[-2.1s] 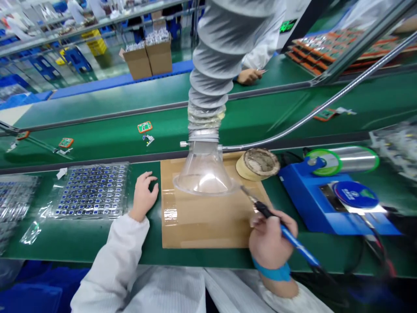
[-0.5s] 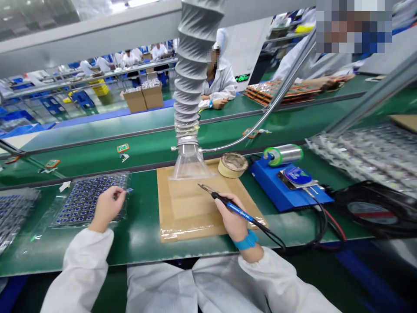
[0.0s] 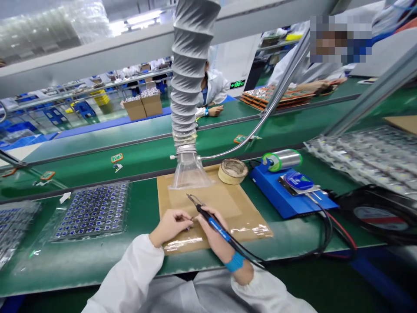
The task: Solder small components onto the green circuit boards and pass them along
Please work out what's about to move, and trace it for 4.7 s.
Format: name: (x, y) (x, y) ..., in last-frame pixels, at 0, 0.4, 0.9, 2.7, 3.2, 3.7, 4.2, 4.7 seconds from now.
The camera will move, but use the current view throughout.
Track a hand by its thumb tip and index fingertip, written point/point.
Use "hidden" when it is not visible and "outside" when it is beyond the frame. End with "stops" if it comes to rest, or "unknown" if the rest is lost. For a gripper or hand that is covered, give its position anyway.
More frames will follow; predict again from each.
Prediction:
blue and black soldering iron: (212, 223) (210, 223) (207, 224) (245, 215) (243, 212) (250, 219) (238, 222) (231, 219)
green circuit board with orange rim: (240, 138) (240, 138) (240, 138) (240, 138) (240, 138) (180, 152) (187, 195) (156, 194)
small blue component: (193, 219) (194, 224) (199, 223) (215, 228) stops
left hand: (194, 222)/(191, 224) (194, 223)/(194, 225) (195, 225)/(194, 224) (170, 176)/(167, 180) (209, 152)/(206, 147) (171, 168)/(166, 170) (182, 214)/(180, 218) (147, 189)/(151, 193)
right hand: (199, 216)/(201, 210) (195, 220)/(198, 211) (192, 221)/(199, 212) (235, 210)/(234, 204) (234, 213)/(234, 207) (235, 214)/(235, 208) (222, 217)/(223, 211) (216, 215)/(218, 209)

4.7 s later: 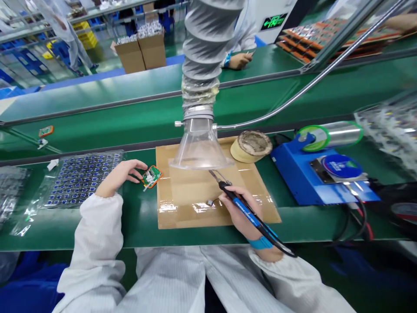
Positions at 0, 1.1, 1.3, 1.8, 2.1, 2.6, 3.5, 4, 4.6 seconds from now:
blue and black soldering iron: (239, 203) (239, 202) (229, 201) (221, 201) (229, 196) (238, 209) (231, 208) stops
green circuit board with orange rim: (151, 177) (197, 182) (203, 184) (199, 177) (200, 178) (197, 182) (193, 182) stops
small blue component: (210, 203) (210, 203) (210, 203) (197, 202) hidden hidden hidden hidden hidden
left hand: (142, 163)/(147, 167) (185, 188)/(190, 176) (194, 191)/(201, 189) (200, 198)/(197, 203) (190, 191)/(189, 197) (183, 189)/(184, 196) (181, 192)/(181, 196) stops
right hand: (222, 197)/(225, 190) (221, 197)/(225, 189) (211, 197)/(215, 190) (201, 195)/(203, 187) (209, 191)/(214, 183) (221, 204)/(221, 200) (213, 202)/(213, 199) stops

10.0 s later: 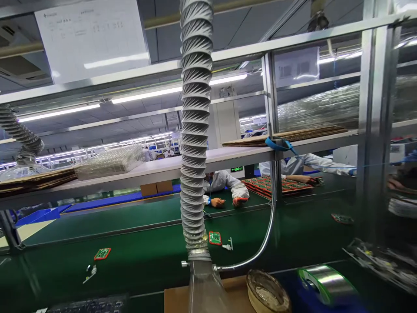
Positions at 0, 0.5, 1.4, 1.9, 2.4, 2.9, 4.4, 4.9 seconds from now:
green circuit board with orange rim: (215, 238) (215, 238) hidden hidden (184, 252) outside outside outside

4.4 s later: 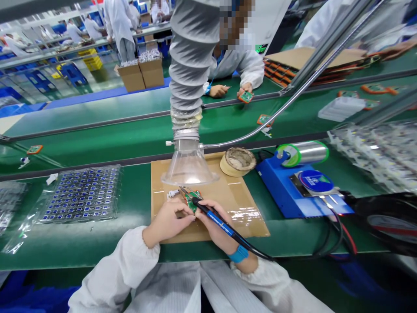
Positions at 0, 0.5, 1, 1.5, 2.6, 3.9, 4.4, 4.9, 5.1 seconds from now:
blue and black soldering iron: (214, 217) (229, 217) (233, 223) (226, 227) (256, 220) (251, 211) (252, 211) (248, 213) (227, 215)
green circuit board with orange rim: (193, 200) (194, 203) (197, 205) (198, 207) (198, 208) (123, 134) stops
green circuit board with orange rim: (265, 120) (265, 120) (265, 120) (265, 120) (265, 120) (265, 120) (211, 155) (161, 187) (188, 198)
left hand: (195, 216)/(193, 219) (183, 199)/(184, 206) (184, 203)/(183, 209) stops
right hand: (197, 212)/(198, 205) (214, 210)/(214, 204) (219, 217)/(218, 217) (211, 219)/(212, 218) (239, 209)/(240, 209) (240, 204)/(239, 199) (239, 204)/(240, 200) (233, 208)/(236, 203) (215, 210)/(216, 203)

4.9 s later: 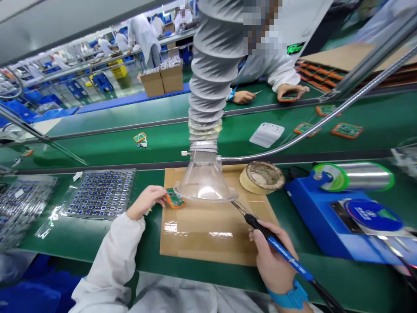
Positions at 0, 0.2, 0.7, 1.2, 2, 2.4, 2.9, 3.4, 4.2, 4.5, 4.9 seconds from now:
blue and black soldering iron: (270, 238) (244, 237) (222, 238) (224, 236) (227, 234) (228, 234) (252, 238) (245, 244) (242, 246) (243, 246) (296, 248)
green circuit board with orange rim: (173, 198) (201, 211) (202, 218) (213, 216) (207, 213) stops
small blue component: hidden hidden hidden (113, 179) (204, 227) (204, 226) hidden hidden hidden hidden hidden
left hand: (170, 191)/(168, 200) (190, 209)/(189, 209) (116, 186)/(118, 180) (116, 182)/(114, 184) (209, 231)/(204, 231) (205, 230)/(204, 234) (195, 214)/(196, 219) stops
right hand: (252, 229)/(257, 224) (230, 229)/(232, 220) (212, 235)/(213, 220) (217, 229)/(216, 215) (209, 227)/(216, 217) (209, 224)/(216, 219) (228, 224)/(232, 217) (226, 233)/(227, 230) (224, 234)/(225, 232) (225, 235)/(226, 233) (276, 230)/(278, 227)

